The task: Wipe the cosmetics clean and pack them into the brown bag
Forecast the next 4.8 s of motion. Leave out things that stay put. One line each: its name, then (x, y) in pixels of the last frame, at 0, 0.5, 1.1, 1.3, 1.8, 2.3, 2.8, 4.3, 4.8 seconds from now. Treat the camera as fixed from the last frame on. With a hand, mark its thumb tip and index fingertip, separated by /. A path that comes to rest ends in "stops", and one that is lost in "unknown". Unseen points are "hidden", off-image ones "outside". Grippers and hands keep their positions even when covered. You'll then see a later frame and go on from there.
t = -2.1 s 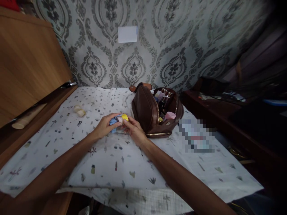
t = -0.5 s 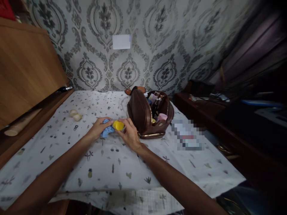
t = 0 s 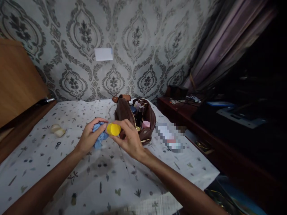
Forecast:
jar with yellow lid: (113, 129) (148, 108) (141, 119) (138, 121) stops
blue cloth: (100, 134) (132, 130) (129, 126) (130, 126) (110, 133) (92, 139) (60, 129) (94, 140) (93, 135)
small cream-colored jar: (60, 132) (60, 132) (60, 132) (60, 132) (60, 132) (60, 132) hidden (102, 134) (104, 134)
left hand: (107, 124)/(107, 124) (134, 125)/(139, 122) (129, 134)/(143, 130) (131, 134)/(142, 130) (125, 137)/(139, 132) (92, 134)/(97, 130) (61, 128)/(61, 124) (97, 138)/(100, 132) (92, 133)/(94, 124)
right hand: (110, 135)/(110, 125) (148, 112)/(149, 103) (140, 123)/(140, 119) (139, 124)/(140, 121) (141, 117)/(140, 116) (128, 138)/(134, 145) (92, 143)/(98, 149) (101, 138)/(106, 134) (101, 137)/(102, 133)

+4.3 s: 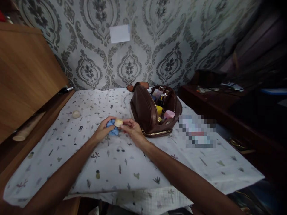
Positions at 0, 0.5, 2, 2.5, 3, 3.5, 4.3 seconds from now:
blue cloth: (112, 127) (111, 123) (116, 132) (111, 135) (112, 134) (113, 134) (113, 129)
left hand: (116, 126)/(118, 120) (110, 121)/(112, 112) (118, 123)/(115, 130) (115, 121)/(115, 125) (118, 124)/(120, 123) (119, 126)/(121, 121) (117, 122)/(117, 121)
right hand: (120, 126)/(124, 123) (120, 125)/(120, 122) (119, 135)/(120, 130) (116, 132)/(120, 127) (117, 130)/(122, 124) (122, 122)/(122, 128) (118, 132)/(120, 123)

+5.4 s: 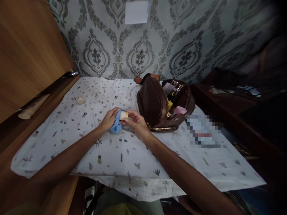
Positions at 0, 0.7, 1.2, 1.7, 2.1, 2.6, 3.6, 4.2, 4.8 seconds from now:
blue cloth: (117, 124) (119, 126) (119, 125) (116, 126) (118, 129) (123, 126) (167, 116) (166, 119) (167, 119)
small cream-colored jar: (124, 116) (127, 115) (125, 118) (123, 118) (124, 116) (127, 113) (186, 84) (166, 94) (167, 96)
left hand: (121, 109)/(119, 116) (126, 118)/(119, 121) (124, 115)/(122, 118) (120, 109)/(120, 116) (122, 111)/(123, 118) (127, 106)/(127, 112) (174, 107)/(172, 107) (173, 108)/(171, 111) (174, 108)/(172, 112)
right hand: (125, 119)/(126, 113) (131, 112)/(129, 117) (123, 122)/(126, 118) (125, 121)/(126, 116) (126, 120)/(126, 113) (128, 118)/(129, 110) (193, 86)/(196, 77) (172, 94)/(170, 92) (173, 95)/(172, 99)

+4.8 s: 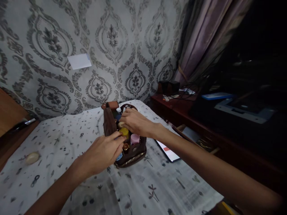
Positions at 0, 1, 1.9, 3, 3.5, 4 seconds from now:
blue cloth: (119, 156) (112, 160) (74, 174) (74, 174) (71, 168) (31, 162)
left hand: (122, 143)/(125, 144) (112, 147)/(119, 136) (75, 155)/(76, 154) (76, 156)/(78, 155) (70, 153)/(74, 151) (31, 158)/(29, 158)
right hand: (122, 125)/(125, 128) (124, 137)/(123, 133) (126, 134)/(122, 129) (104, 148)/(108, 150) (75, 182)/(83, 188) (73, 182)/(79, 187)

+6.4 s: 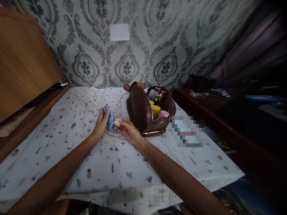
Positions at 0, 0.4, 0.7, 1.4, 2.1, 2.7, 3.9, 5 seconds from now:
blue cloth: (109, 118) (118, 124) (117, 124) (115, 121) (108, 123) (111, 127) (110, 120) (111, 123)
left hand: (109, 112)/(110, 109) (121, 125)/(122, 116) (119, 123)/(118, 118) (114, 117)/(112, 123) (111, 117)/(113, 114) (118, 119)/(117, 120) (108, 111)/(110, 110) (115, 116)/(119, 116)

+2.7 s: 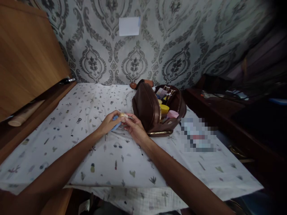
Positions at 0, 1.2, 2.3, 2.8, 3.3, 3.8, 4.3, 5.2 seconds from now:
blue cloth: (116, 124) (115, 117) (116, 121) stops
left hand: (124, 117)/(123, 118) (114, 108)/(116, 107) (121, 113)/(124, 114) (124, 118)/(123, 115) stops

